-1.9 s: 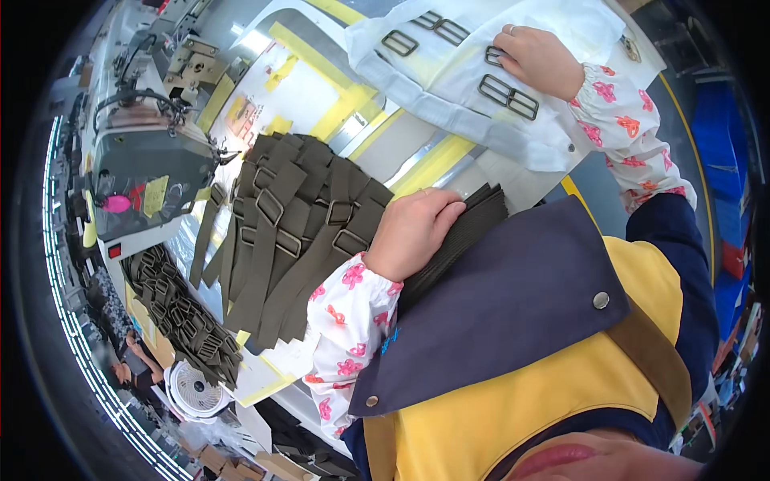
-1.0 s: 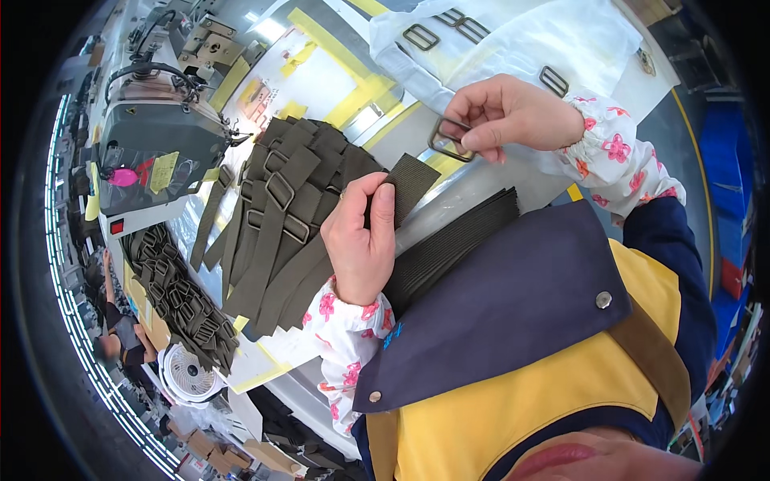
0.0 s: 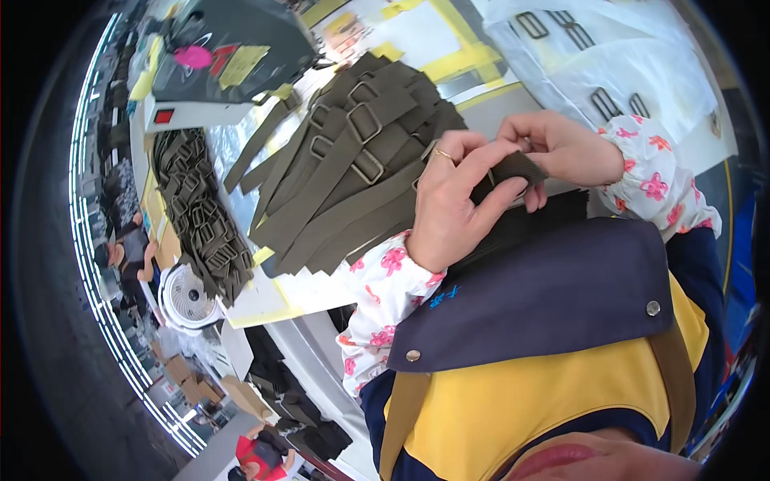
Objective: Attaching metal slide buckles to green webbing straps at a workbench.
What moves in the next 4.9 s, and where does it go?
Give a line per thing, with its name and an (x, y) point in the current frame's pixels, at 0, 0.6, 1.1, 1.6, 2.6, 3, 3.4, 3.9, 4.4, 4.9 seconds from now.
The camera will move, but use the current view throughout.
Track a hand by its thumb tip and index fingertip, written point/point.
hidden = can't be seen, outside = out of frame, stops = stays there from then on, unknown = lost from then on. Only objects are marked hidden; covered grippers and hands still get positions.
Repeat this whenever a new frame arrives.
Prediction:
metal slide buckle: (503, 183) (476, 170) (468, 199) (364, 111) stops
green webbing strap: (499, 177) (469, 187) (465, 201) (348, 134) stops
metal slide buckle: hidden hidden hidden hidden (590, 116) (559, 133) (539, 190) (472, 169) (470, 177) (475, 176)
green webbing strap: hidden hidden hidden hidden (531, 191) (497, 175) (508, 203) (459, 182) (473, 206) (462, 197)
left hand: (512, 181)/(506, 150) (469, 178)/(467, 161) (466, 205)/(457, 181) (358, 210)/(347, 184) (515, 193)/(524, 183) (487, 165)/(480, 158) (503, 187)/(501, 181) (484, 188)/(481, 173) (484, 205)/(479, 193) (459, 193)/(455, 189)
right hand: (509, 166)/(503, 166) (488, 176)/(491, 173) (493, 174)/(501, 161) (515, 66)/(506, 58) (605, 126)/(595, 115) (572, 151)/(562, 121) (545, 178)/(532, 163) (488, 170)/(482, 166) (482, 175)/(475, 168) (491, 188)/(494, 177)

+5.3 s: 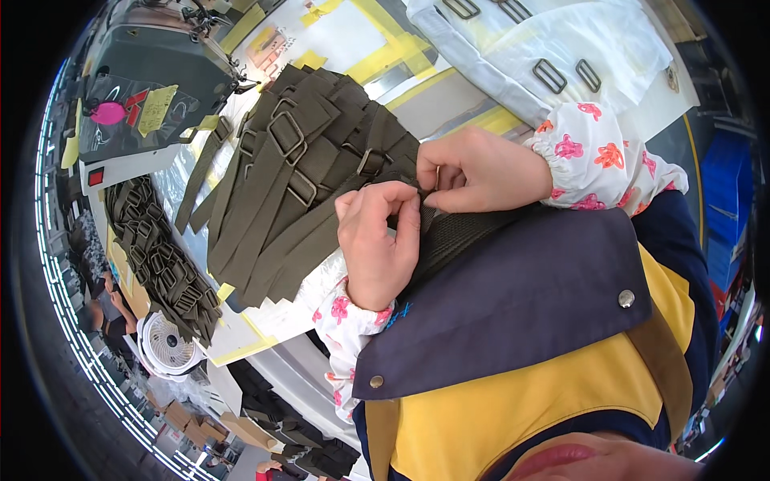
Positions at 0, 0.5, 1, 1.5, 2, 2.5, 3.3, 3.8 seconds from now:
metal slide buckle: (423, 195) (380, 172) (308, 152) (308, 152) (308, 152) (308, 152) (308, 152) hidden
green webbing strap: (409, 214) (362, 197) (293, 180) stops
metal slide buckle: (514, 10) (514, 10) (516, 9) (504, 7) (490, 126) (442, 170) (433, 190) (344, 168)
green webbing strap: hidden hidden hidden (499, 182) (436, 161) (426, 187) (430, 211) (328, 204)
left hand: (410, 201)/(405, 190) (317, 251)/(314, 250) (401, 221)/(398, 197) (484, 189)/(485, 179) (412, 168)/(419, 152) (442, 183)/(439, 163) (423, 190)/(406, 163) (297, 266)/(291, 255)
right hand: (433, 200)/(437, 187) (423, 118)/(422, 112) (509, 2)/outside (506, 11)/outside (488, 107)/(485, 112) (443, 159)/(440, 159) (445, 188)/(438, 178) (375, 102)/(368, 91)

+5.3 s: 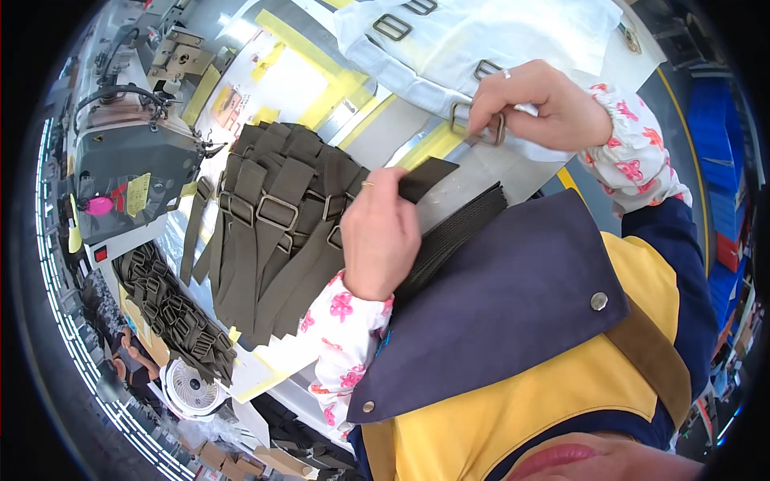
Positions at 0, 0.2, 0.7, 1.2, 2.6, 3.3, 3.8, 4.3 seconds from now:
metal slide buckle: (476, 124) (427, 143) (410, 204) (389, 206) (245, 200) stops
green webbing strap: (416, 184) (406, 188) (391, 212) (389, 225) (237, 233) stops
metal slide buckle: (488, 71) (488, 71) (488, 71) (488, 71) (488, 71) (472, 74) (442, 171) (405, 208)
green webbing strap: hidden hidden hidden hidden hidden (460, 202) (389, 213) (392, 225)
left hand: (400, 195)/(405, 175) (383, 192)/(385, 183) (398, 207)/(380, 180) (377, 220)/(369, 218) (333, 268)/(318, 245) (453, 210)/(453, 203) (381, 228)/(383, 206) (406, 217)/(401, 193)
right hand: (502, 111)/(478, 119) (459, 140)/(442, 151) (415, 182)/(393, 165) (399, 207)/(402, 195) (472, 61)/(461, 45) (476, 89)/(482, 75) (446, 159)/(445, 159) (416, 186)/(407, 184)

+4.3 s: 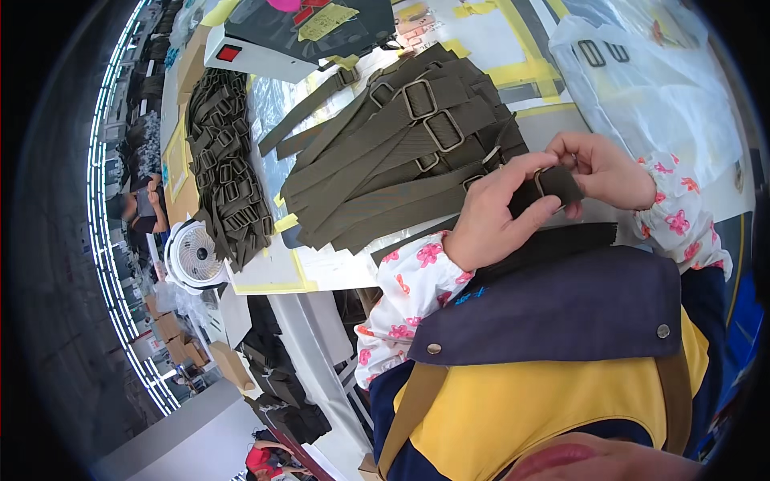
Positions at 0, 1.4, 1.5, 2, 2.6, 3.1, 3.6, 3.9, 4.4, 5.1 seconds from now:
metal slide buckle: (549, 186) (495, 124) (435, 104) (413, 102) stops
green webbing strap: (535, 192) (468, 146) (405, 126) (393, 122) stops
white plastic bag of buckles: (638, 96) (638, 96) (638, 96) (632, 114) (625, 127) (617, 122) (629, 111) (648, 129) stops
metal slide buckle: hidden hidden hidden hidden hidden hidden (617, 126) (621, 123) (614, 115) (574, 207)
green webbing strap: hidden hidden hidden hidden hidden hidden hidden hidden (571, 218) (531, 186)
left hand: (543, 194)/(551, 174) (418, 186)/(409, 172) (349, 150)/(337, 138) (519, 253)/(529, 223) (580, 166)/(602, 146) (546, 157)/(548, 157) (556, 146)/(579, 127) (561, 214)/(576, 204) (560, 218)/(562, 214) (514, 186)/(519, 173)
right hand: (558, 177)/(550, 173) (533, 123)/(537, 113) (532, 88)/(524, 76) (614, 170)/(622, 145) (630, 118)/(624, 102) (671, 125)/(672, 110) (707, 141)/(711, 128) (615, 126)/(625, 112) (619, 119)/(622, 115) (576, 218)/(575, 212)

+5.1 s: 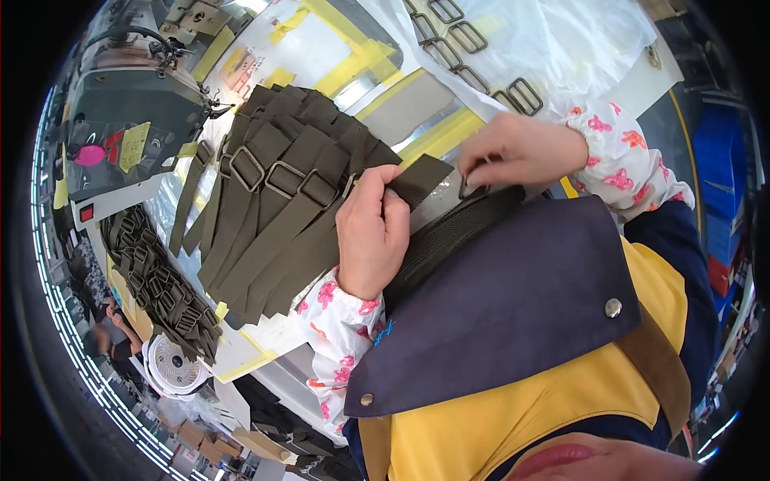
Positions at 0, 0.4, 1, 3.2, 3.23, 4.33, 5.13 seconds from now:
metal slide buckle: (472, 183) (416, 190) (392, 188) (233, 156) stops
green webbing strap: (413, 184) (410, 200) (394, 214) (227, 193) stops
metal slide buckle: (526, 95) (526, 95) (526, 95) (520, 80) (526, 81) (401, 194) (396, 202)
green webbing strap: hidden hidden hidden (450, 199) (442, 201) (391, 204) (387, 223)
left hand: (397, 192)/(397, 175) (383, 187)/(388, 173) (395, 216)/(385, 214) (426, 204)/(436, 189) (416, 202)/(428, 186) (411, 205)/(395, 185) (391, 206)/(380, 203)
right hand: (481, 191)/(479, 183) (417, 178)/(419, 187) (402, 188)/(407, 183) (541, 85)/(536, 76) (543, 77)/(538, 69) (416, 184)/(389, 163) (418, 208)/(421, 190)

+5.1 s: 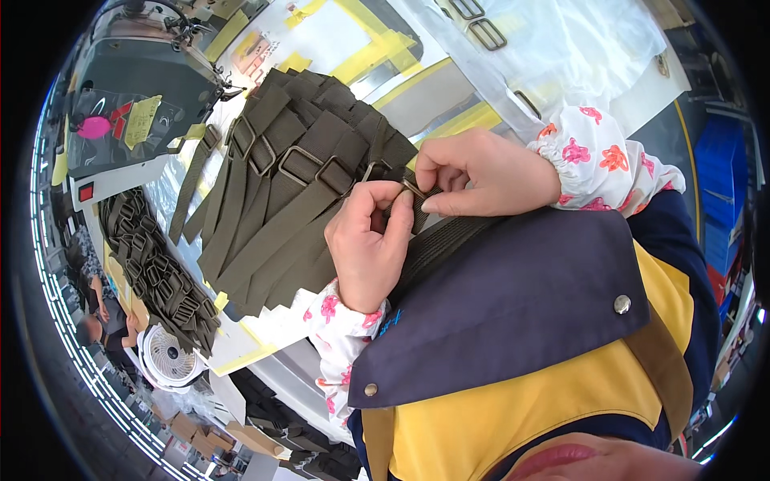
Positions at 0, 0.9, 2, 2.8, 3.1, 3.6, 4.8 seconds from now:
metal slide buckle: (414, 191) (261, 150) stops
green webbing strap: (407, 210) (242, 187) (246, 181) stops
metal slide buckle: (487, 34) (487, 34) (487, 21) (484, 159) (468, 186) (428, 180) (426, 196)
green webbing strap: hidden hidden (491, 188) (433, 185) (442, 203) (412, 195) (423, 210)
left hand: (405, 196)/(395, 192) (231, 225)/(212, 210) (480, 195)/(486, 183) (416, 180)/(414, 167) (433, 190)/(432, 187) (433, 197)/(423, 165) (424, 203)/(407, 184)
right hand: (434, 198)/(438, 180) (383, 74)/(362, 64) (493, 29)/(498, 19) (494, 160)/(492, 149) (473, 177)/(468, 175) (434, 174)/(428, 172) (443, 196)/(428, 181)

